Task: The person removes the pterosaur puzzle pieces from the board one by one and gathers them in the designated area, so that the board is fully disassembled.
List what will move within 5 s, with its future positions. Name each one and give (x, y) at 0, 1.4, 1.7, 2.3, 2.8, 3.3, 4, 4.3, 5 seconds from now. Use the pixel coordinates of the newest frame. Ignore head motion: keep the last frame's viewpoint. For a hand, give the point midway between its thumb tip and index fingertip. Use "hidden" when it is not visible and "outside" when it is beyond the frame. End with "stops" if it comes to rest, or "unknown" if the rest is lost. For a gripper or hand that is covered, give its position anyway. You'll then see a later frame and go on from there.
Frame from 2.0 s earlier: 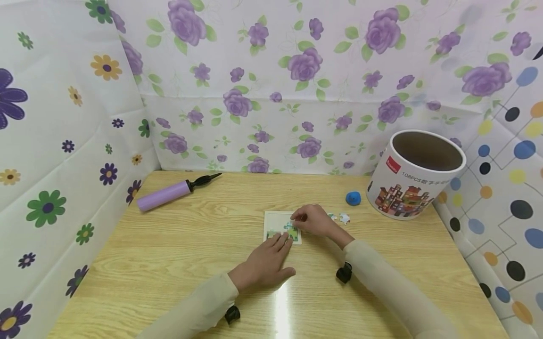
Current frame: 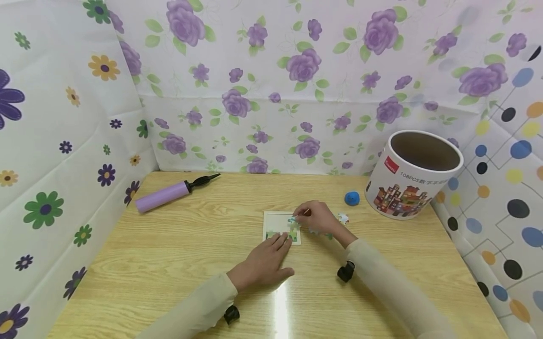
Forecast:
white and teal puzzle piece: (294, 222) (345, 230) (347, 231) (345, 231) hidden hidden (347, 231) stops
right hand: (291, 216) (341, 223) (342, 225) (341, 224) (321, 219) (296, 220) (271, 225) (268, 227) (268, 229)

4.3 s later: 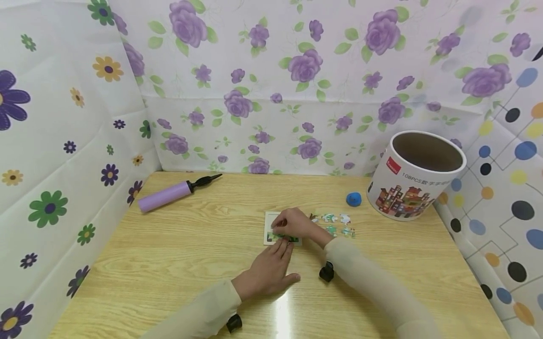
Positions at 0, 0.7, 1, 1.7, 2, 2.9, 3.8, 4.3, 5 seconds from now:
green puzzle piece with dark corner: (272, 236) (273, 236) (273, 234) (297, 231) (313, 234) (316, 246) stops
right hand: (269, 228) (269, 230) (271, 225) (299, 221) (310, 225) (312, 239) (305, 232) (289, 228) (276, 231)

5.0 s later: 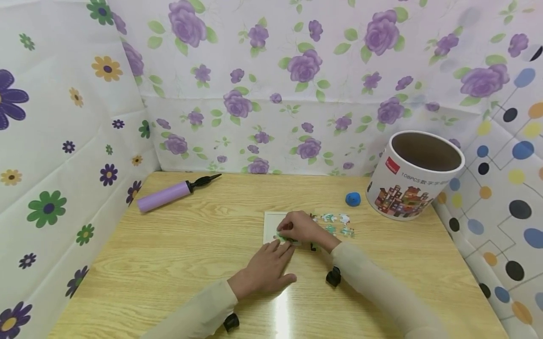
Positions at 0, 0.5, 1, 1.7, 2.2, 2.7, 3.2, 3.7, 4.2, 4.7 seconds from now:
light green puzzle piece: (282, 237) (282, 238) (282, 238) (306, 228) (329, 236) (333, 246) stops
right hand: (275, 231) (276, 232) (276, 231) (302, 220) (324, 230) (327, 239) (326, 240) (316, 233) (293, 228) (288, 230)

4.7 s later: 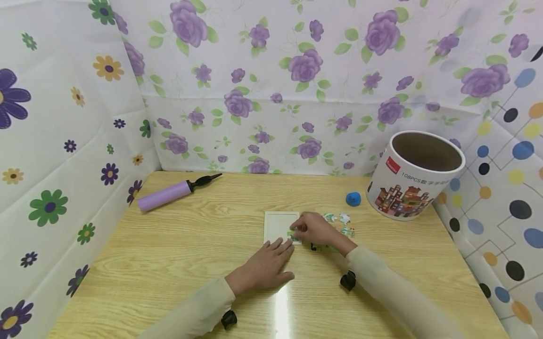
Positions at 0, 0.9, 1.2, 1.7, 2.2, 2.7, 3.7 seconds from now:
green and yellow puzzle piece: (293, 235) (292, 235) (293, 234) (301, 234) (328, 237) (347, 244) (352, 247)
right hand: (288, 230) (288, 230) (289, 229) (298, 226) (322, 228) (342, 233) (347, 239)

